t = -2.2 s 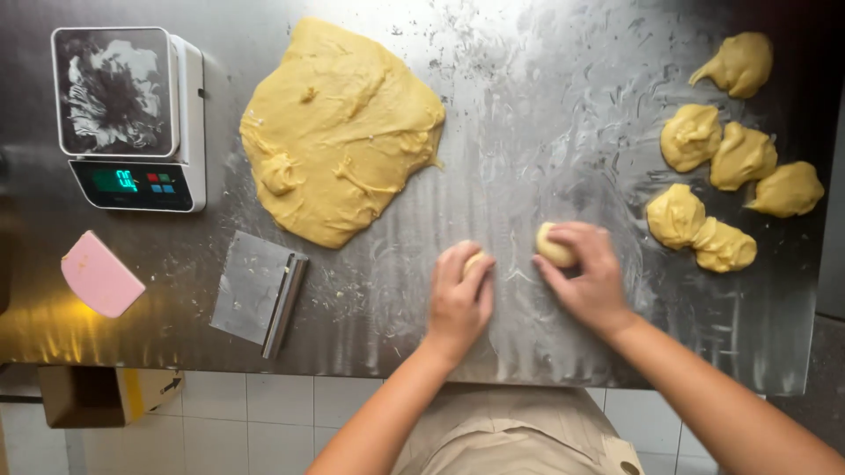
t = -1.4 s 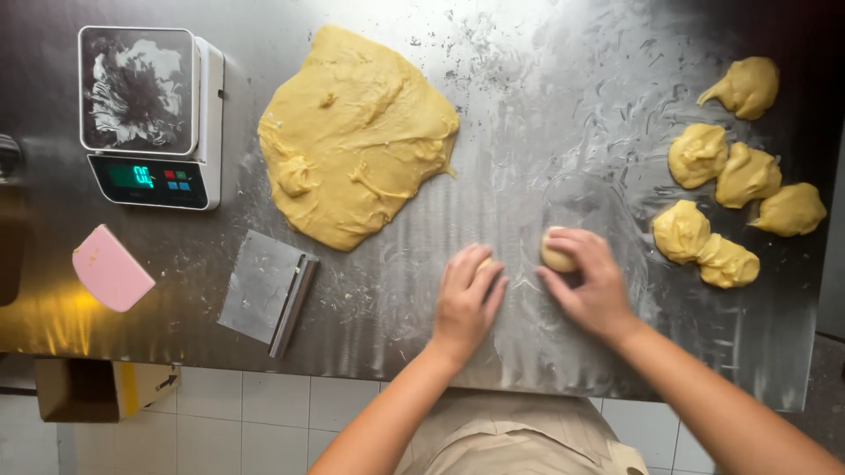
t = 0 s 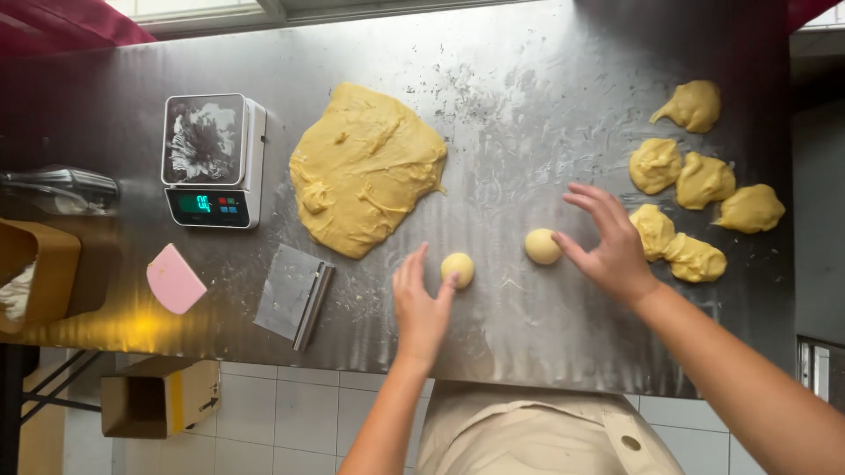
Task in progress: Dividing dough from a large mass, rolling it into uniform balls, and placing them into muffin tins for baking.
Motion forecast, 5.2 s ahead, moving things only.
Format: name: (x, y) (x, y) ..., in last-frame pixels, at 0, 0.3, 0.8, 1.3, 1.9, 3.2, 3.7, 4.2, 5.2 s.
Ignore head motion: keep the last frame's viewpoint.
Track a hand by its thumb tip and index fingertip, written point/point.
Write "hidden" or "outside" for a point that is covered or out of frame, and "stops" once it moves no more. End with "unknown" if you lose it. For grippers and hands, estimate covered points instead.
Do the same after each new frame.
yellow dough ball: (457, 270) (466, 275) (444, 233) outside outside outside outside outside outside
yellow dough ball: (543, 245) (536, 242) (549, 327) outside outside outside outside outside outside
left hand: (458, 276)/(431, 249) (471, 295)/(472, 256) (461, 252)/(468, 239) outside outside outside outside outside outside
right hand: (554, 241)/(570, 196) (531, 262)/(525, 218) (534, 340)/(550, 316) outside outside outside outside outside outside

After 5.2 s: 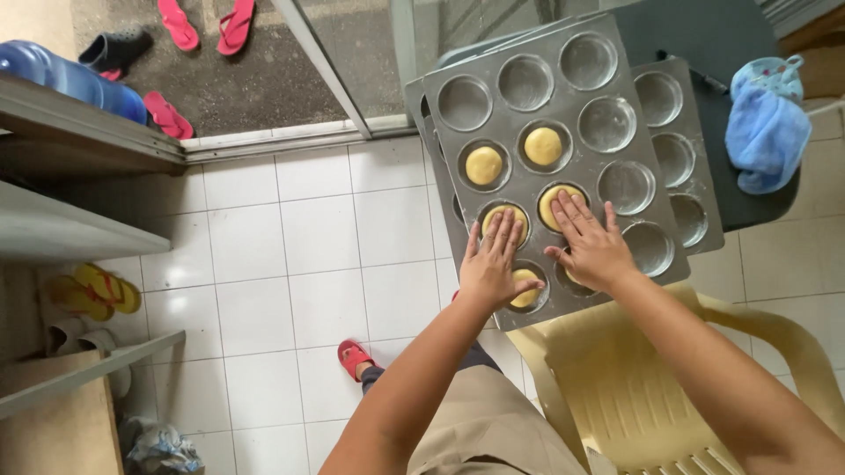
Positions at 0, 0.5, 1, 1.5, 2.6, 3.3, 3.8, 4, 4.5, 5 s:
left hand: (544, 284)/(516, 216) (465, 306)/(443, 257) outside outside outside outside outside outside outside outside
right hand: (547, 249)/(557, 200) (558, 253)/(563, 238) (341, 413)/(334, 387) outside outside outside outside outside outside outside

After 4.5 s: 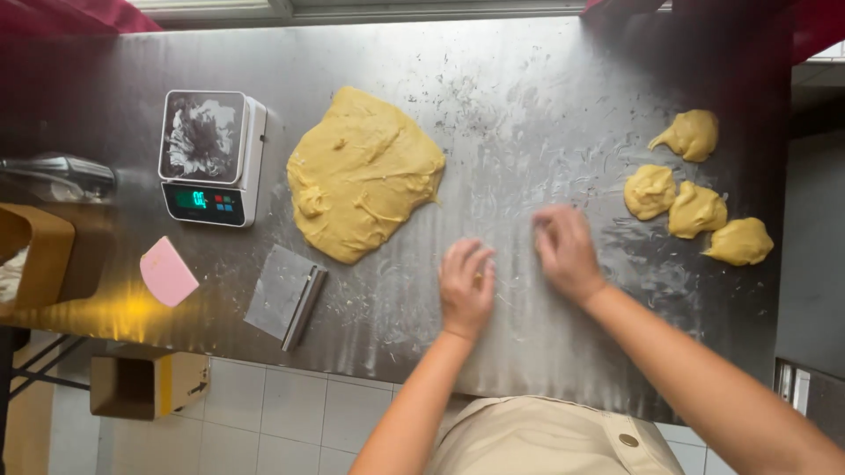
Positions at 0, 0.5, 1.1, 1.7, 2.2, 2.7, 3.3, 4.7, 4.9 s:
yellow dough piece: (475, 277) (472, 277) (464, 309) (447, 269) (459, 268) (454, 285) (427, 282) (415, 257) (431, 286)
yellow dough piece: (554, 236) (548, 246) (567, 275) (576, 251) (554, 262) (557, 277) (578, 248) (525, 221) (500, 266)
left hand: (490, 277)/(487, 262) (491, 278)/(486, 264) (481, 317)/(475, 299) (477, 272)/(473, 255) (490, 273)/(476, 253) (488, 300)/(480, 284) (455, 281)/(449, 266) (448, 263)/(438, 245) (460, 286)/(452, 270)
right hand: (543, 245)/(546, 231) (536, 255)/(537, 247) (554, 290)/(569, 265) (552, 244)/(568, 230) (533, 272)/(544, 260) (534, 297)/(543, 277) (557, 262)/(574, 241) (499, 226)/(513, 212) (482, 275)/(490, 259)

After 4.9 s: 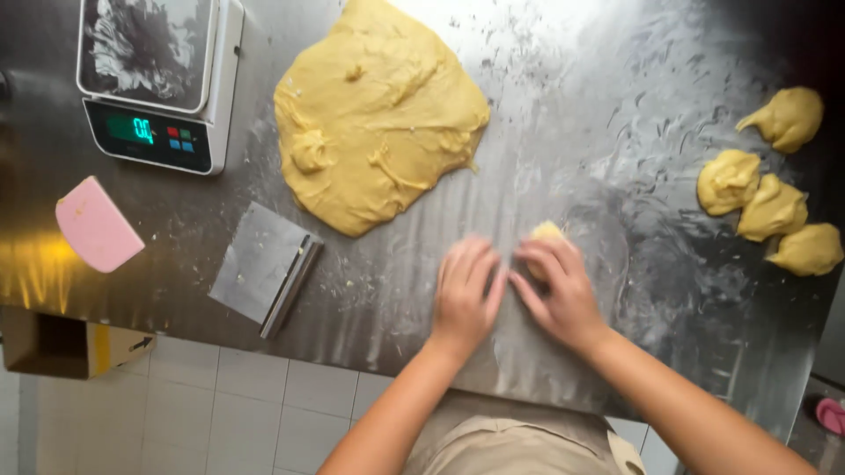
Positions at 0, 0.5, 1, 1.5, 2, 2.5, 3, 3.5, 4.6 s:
yellow dough piece: (469, 268) (460, 273) (446, 244) (454, 233) (464, 261) (462, 275) (453, 282) (458, 244) (463, 284)
yellow dough piece: (545, 245) (573, 249) (577, 201) (553, 210) (536, 256) (554, 263) (574, 247) (568, 201) (578, 245)
left hand: (496, 266)/(491, 248) (485, 280)/(478, 259) (476, 253)/(465, 227) (481, 234)/(472, 216) (493, 263)/(487, 248) (481, 282)/(477, 267) (476, 276)/(469, 255) (483, 251)/(472, 225) (487, 282)/(479, 264)
right hand: (524, 256)/(539, 238) (549, 248)/(572, 227) (545, 217)/(564, 201) (522, 211)/(540, 199) (516, 258)/(528, 242) (535, 277)/(550, 256) (549, 240)/(568, 220) (538, 209)/(554, 193) (552, 237)/(565, 220)

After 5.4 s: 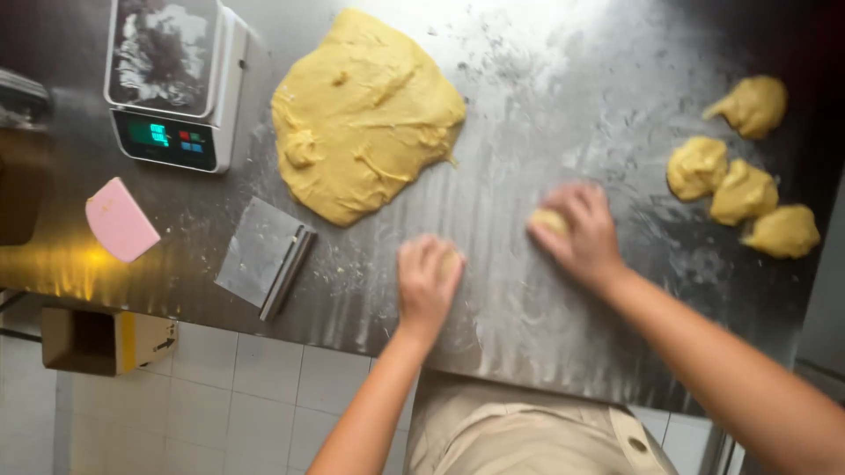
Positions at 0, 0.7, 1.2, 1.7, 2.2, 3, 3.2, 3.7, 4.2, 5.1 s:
yellow dough piece: (442, 264) (443, 271) outside outside outside outside outside outside outside outside
yellow dough piece: (551, 222) (533, 239) (542, 410) outside outside outside outside outside outside outside
left hand: (465, 258)/(457, 244) (446, 281)/(449, 238) unknown
right hand: (529, 219)/(541, 204) (516, 240)/(526, 195) (517, 401)/(530, 377) outside outside outside outside outside outside outside

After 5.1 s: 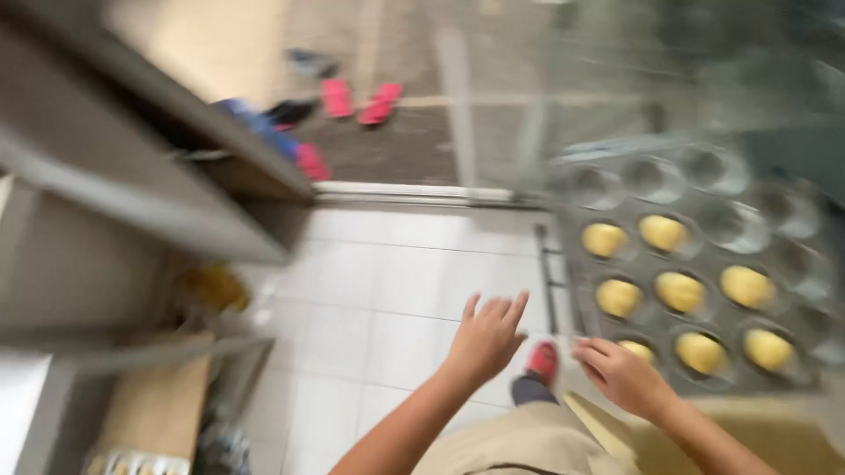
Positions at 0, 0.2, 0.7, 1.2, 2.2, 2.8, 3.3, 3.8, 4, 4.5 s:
left hand: (527, 342)/(526, 294) (348, 446)/(331, 413) outside outside outside outside outside outside outside outside
right hand: (586, 364)/(580, 350) (500, 354)/(487, 337) (179, 449)/(169, 435) outside outside outside outside outside outside outside

